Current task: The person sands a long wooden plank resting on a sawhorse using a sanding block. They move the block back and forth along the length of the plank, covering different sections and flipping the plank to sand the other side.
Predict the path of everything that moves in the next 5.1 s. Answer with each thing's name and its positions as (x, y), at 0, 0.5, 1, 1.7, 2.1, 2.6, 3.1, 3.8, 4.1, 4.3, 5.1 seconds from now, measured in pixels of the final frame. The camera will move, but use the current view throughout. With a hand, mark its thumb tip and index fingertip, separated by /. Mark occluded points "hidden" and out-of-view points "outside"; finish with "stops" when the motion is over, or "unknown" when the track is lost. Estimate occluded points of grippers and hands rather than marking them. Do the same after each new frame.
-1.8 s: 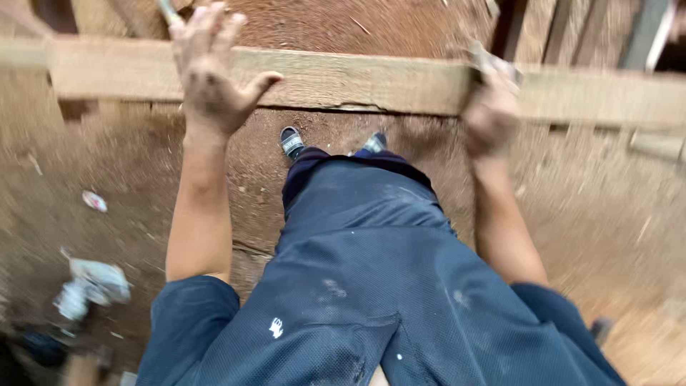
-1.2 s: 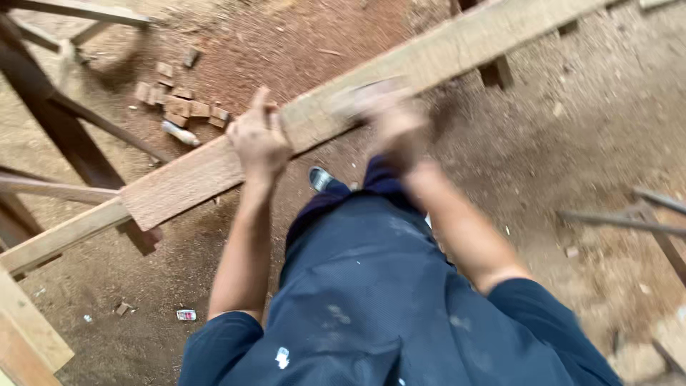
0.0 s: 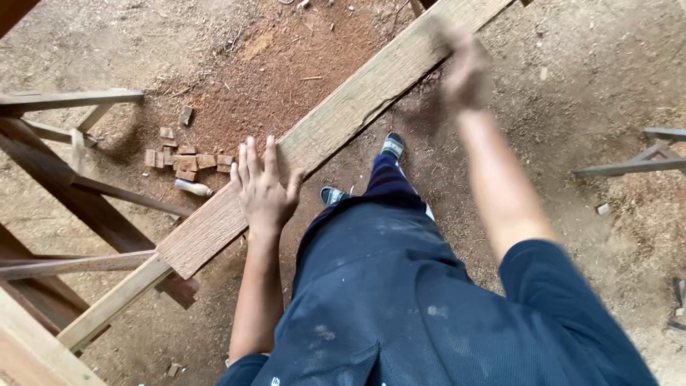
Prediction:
long wooden plank: (338, 118) (355, 99) (374, 55) (374, 30) (369, 36) (357, 57) (358, 70) (344, 42) (353, 36) (356, 35) (334, 58)
folded sandpaper block: (448, 38) (459, 13) outside outside outside outside (413, 21) outside outside outside outside
left hand: (302, 168)/(267, 136) (339, 174)/(295, 130) (385, 114)/(357, 57) (395, 83)/(360, 19) (390, 62)/(360, 22) (387, 65)/(358, 28) (384, 73)/(354, 35) (409, 63)/outside (419, 50)/outside (423, 44)/outside (426, 41)/outside
right hand: (433, 55)/(411, 58) (424, 39)/(411, 41) outside outside outside outside (439, 18)/(420, 8) outside outside outside outside

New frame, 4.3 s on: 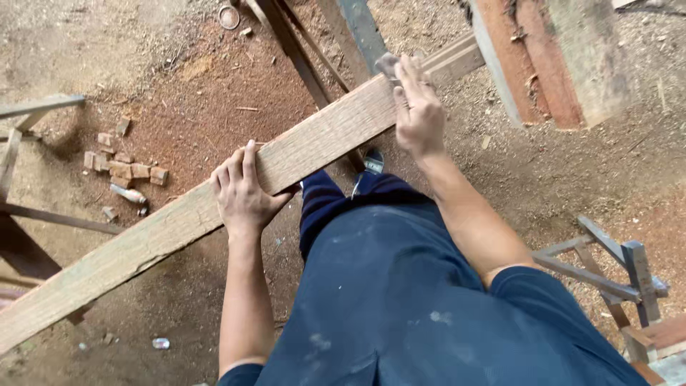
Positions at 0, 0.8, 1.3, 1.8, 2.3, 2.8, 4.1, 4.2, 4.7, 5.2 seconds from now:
long wooden plank: (204, 209) (192, 217) (184, 203) (245, 196) (223, 220) (213, 236) (183, 258) (180, 259) (182, 270) (176, 270)
folded sandpaper block: (394, 68) (346, 93) (278, 183) (344, 113) (279, 164) (268, 179) (232, 230) (289, 185) (264, 224) (276, 195)
left hand: (300, 188)/(249, 142) (305, 182)/(263, 135) (161, 213)/(167, 205) (195, 229)/(182, 199) (225, 255)/(197, 223) (209, 264)/(194, 247) (196, 268)/(159, 251) (198, 268)/(160, 250) (205, 285)/(163, 254) (238, 260)/(204, 221)
right hand: (380, 99)/(372, 84) (358, 102)/(350, 93) (311, 176)/(290, 172) (345, 124)/(334, 107) (273, 163)/(290, 163) (278, 183)/(288, 184) (237, 231)/(244, 218) (280, 197)/(282, 184) (265, 233)/(264, 226) (290, 198)/(298, 205)

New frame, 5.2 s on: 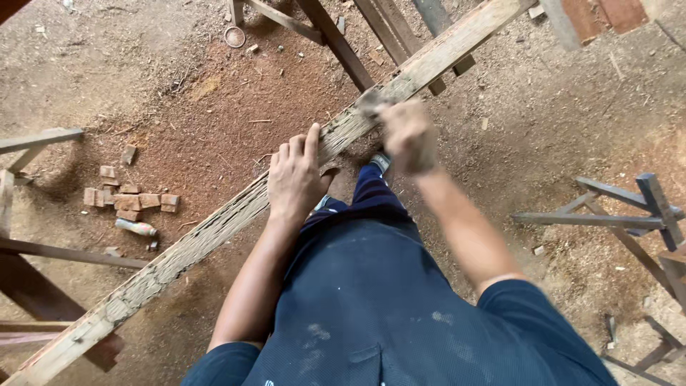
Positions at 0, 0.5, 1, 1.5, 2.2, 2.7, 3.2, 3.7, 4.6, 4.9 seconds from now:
long wooden plank: (273, 188) (266, 195) (276, 181) (283, 171) (304, 149) (305, 149) (309, 153) stops
folded sandpaper block: (374, 103) (426, 63) (372, 108) (439, 40) (455, 40) (490, 13) (496, 0) outside (491, 0) (477, 17)
left hand: (339, 175)/(312, 121) (335, 175)/(313, 124) (333, 173)/(310, 124) (324, 173)/(288, 141) (379, 117)/(351, 86) (384, 118)/(354, 93) (380, 115)/(350, 101) (381, 119)/(354, 101) (375, 112)/(353, 101) (367, 108)/(356, 99)
right hand: (393, 101)/(395, 115) (413, 76)/(401, 89) (390, 91)/(386, 94) (440, 56)/(434, 59) (445, 62)/(444, 64) (503, 22)/(496, 10) outside outside (496, 4)/(489, 1) (488, 29)/(477, 29)

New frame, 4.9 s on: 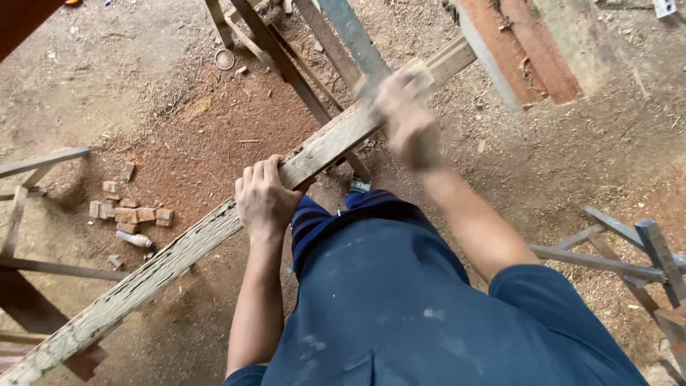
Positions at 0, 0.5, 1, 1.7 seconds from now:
long wooden plank: (223, 222) (220, 225) (213, 225) (257, 209)
folded sandpaper block: (375, 90) (393, 59) (299, 157) (342, 177)
left hand: (286, 170)/(276, 160) (308, 176)/(273, 161) (318, 181)/(271, 146) (314, 189)/(345, 173)
right hand: (387, 102)/(378, 100) (373, 87)/(365, 89) (323, 146)/(305, 151) (371, 177)/(359, 174)

